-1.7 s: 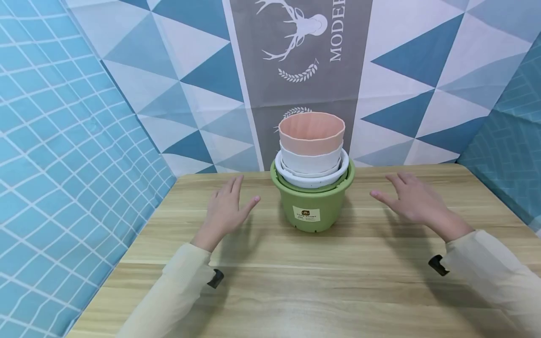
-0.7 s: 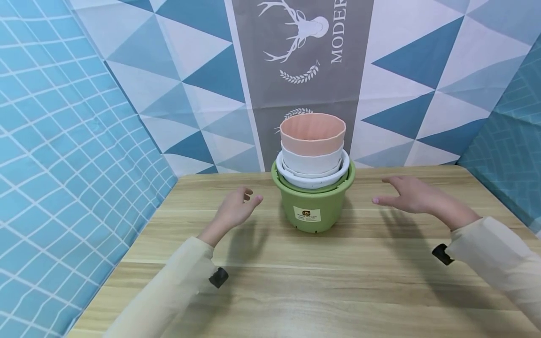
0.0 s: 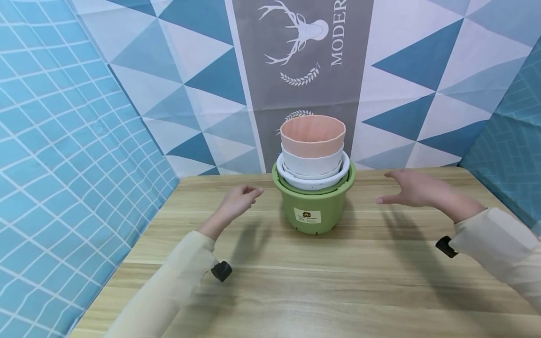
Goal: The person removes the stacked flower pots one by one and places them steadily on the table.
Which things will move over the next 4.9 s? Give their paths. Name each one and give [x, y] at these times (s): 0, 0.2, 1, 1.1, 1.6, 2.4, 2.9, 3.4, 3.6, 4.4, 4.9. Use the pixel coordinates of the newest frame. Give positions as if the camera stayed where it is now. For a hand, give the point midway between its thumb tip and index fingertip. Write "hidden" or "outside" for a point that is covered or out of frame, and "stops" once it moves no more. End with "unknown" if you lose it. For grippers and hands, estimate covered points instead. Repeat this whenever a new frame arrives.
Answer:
left hand: [255, 191] [257, 188] [263, 182] [265, 181] [268, 175] [268, 170] [269, 172] [270, 174] stops
right hand: [377, 189] [378, 185] [369, 172] [368, 171] [365, 167] [361, 149] [359, 142] [356, 132] [356, 131] [351, 127] [345, 127]

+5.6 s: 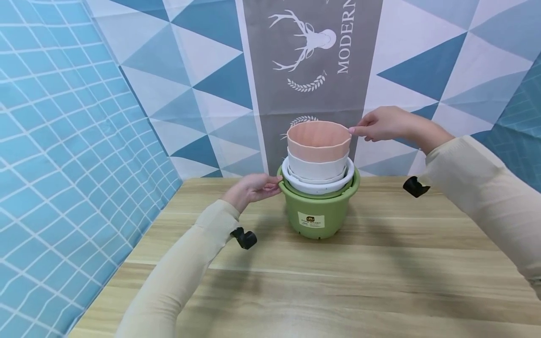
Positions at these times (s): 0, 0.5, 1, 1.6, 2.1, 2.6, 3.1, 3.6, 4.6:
right hand: [350, 132] [347, 134] [340, 137] [341, 139] [343, 134] [341, 135] [340, 135] [341, 131] [344, 127]

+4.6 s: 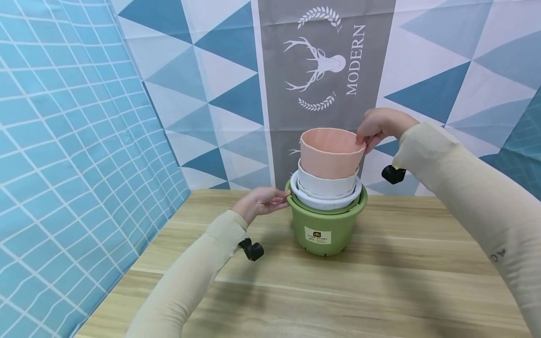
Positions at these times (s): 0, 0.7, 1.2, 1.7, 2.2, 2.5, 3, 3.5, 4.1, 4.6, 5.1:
pink flower pot: [331, 156] [335, 150] [338, 148] [342, 145] [347, 141] [350, 139] [351, 137] [358, 133] [366, 129] [369, 130] [376, 130]
right hand: [352, 145] [356, 135] [358, 134] [363, 134] [370, 133] [372, 133] [373, 134] [381, 130] [392, 123] [396, 123] [402, 122]

